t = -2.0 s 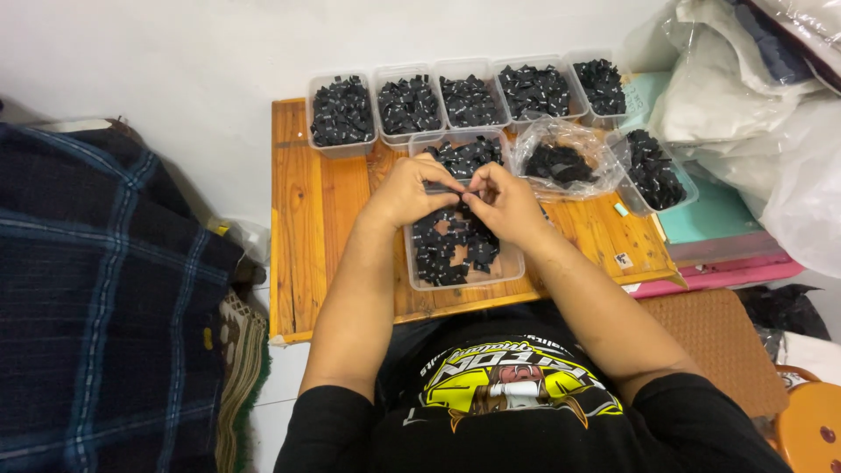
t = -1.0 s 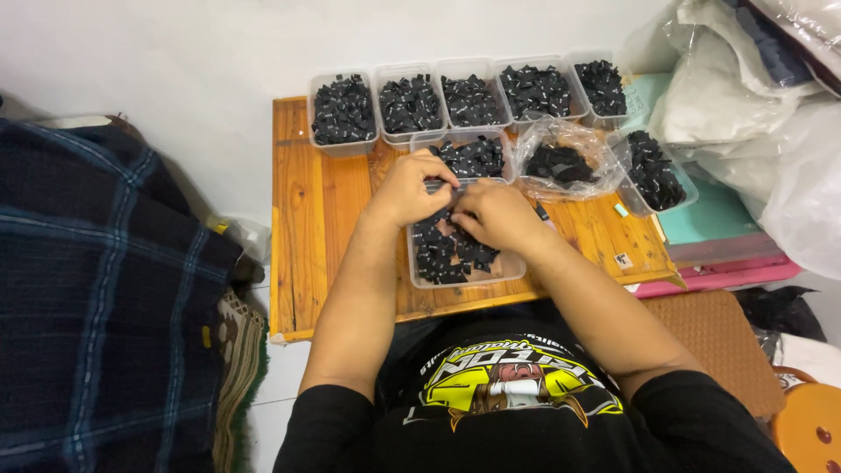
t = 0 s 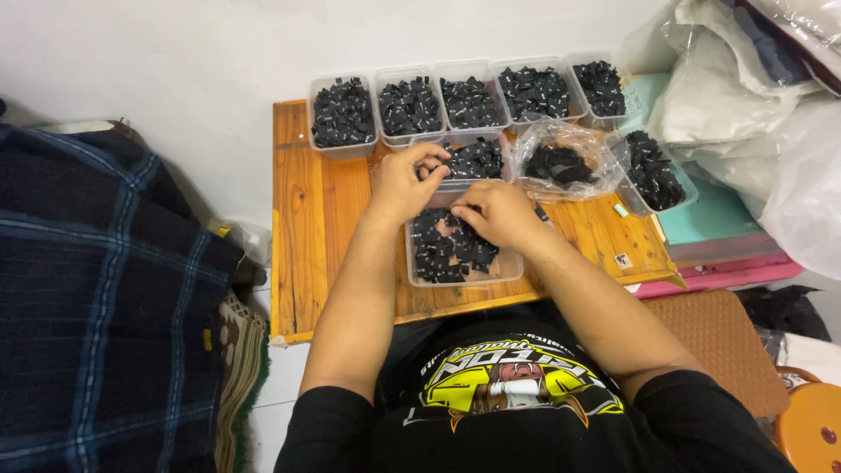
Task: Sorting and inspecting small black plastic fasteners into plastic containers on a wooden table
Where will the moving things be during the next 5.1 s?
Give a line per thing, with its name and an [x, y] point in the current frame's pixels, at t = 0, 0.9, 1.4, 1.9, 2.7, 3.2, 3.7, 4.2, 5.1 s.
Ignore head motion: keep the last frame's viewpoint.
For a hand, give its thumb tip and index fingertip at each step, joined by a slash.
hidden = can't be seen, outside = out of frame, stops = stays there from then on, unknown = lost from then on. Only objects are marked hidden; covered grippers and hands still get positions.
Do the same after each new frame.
small black plastic fastener: hidden [465, 187] [457, 185] [443, 169] hidden hidden hidden hidden hidden
small black plastic fastener: hidden hidden hidden hidden [459, 188] [447, 165] hidden hidden hidden
small black plastic fastener: hidden hidden hidden hidden hidden hidden [452, 210] [463, 187] [449, 173]
left hand: [445, 172]/[448, 159] [461, 193]/[457, 186] [452, 191]/[455, 182] [440, 173]/[443, 169] [456, 188]/[455, 180] [442, 170]/[446, 165] [439, 174]/[447, 157] [458, 196]/[457, 183] [442, 174]/[450, 172]
right hand: [454, 211]/[456, 208] [465, 198]/[466, 177] [455, 214]/[467, 196] [466, 232]/[465, 226] [463, 203]/[463, 188] [460, 212]/[458, 203] [455, 215]/[454, 207] [465, 197]/[462, 181] [463, 227]/[461, 221]

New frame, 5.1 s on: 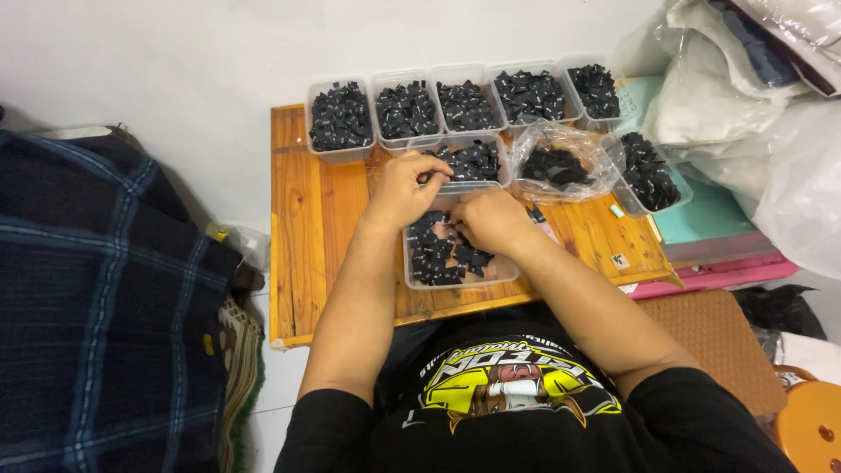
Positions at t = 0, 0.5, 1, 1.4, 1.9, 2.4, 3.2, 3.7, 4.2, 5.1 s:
small black plastic fastener: hidden [460, 192] [457, 187] [434, 157] hidden hidden hidden hidden hidden hidden
small black plastic fastener: hidden hidden hidden hidden [454, 231] [462, 192] [442, 171] hidden hidden hidden
small black plastic fastener: hidden hidden hidden hidden hidden hidden hidden hidden [450, 224] [439, 170]
left hand: [441, 176]/[449, 174] [453, 200]/[452, 189] [453, 189]/[454, 182] [436, 167]/[435, 152] [429, 171]/[440, 160] [458, 206]/[456, 188] [438, 171]/[445, 169] [444, 177]/[447, 173] [447, 185]/[449, 178] [442, 174]/[439, 168]
right hand: [462, 230]/[460, 224] [465, 202]/[464, 185] [459, 200]/[465, 182] [452, 230]/[455, 216] [464, 232]/[461, 228] [463, 201]/[463, 190] [462, 230]/[463, 226] [461, 231]/[462, 225] [452, 224]/[457, 218] [450, 227]/[452, 215]

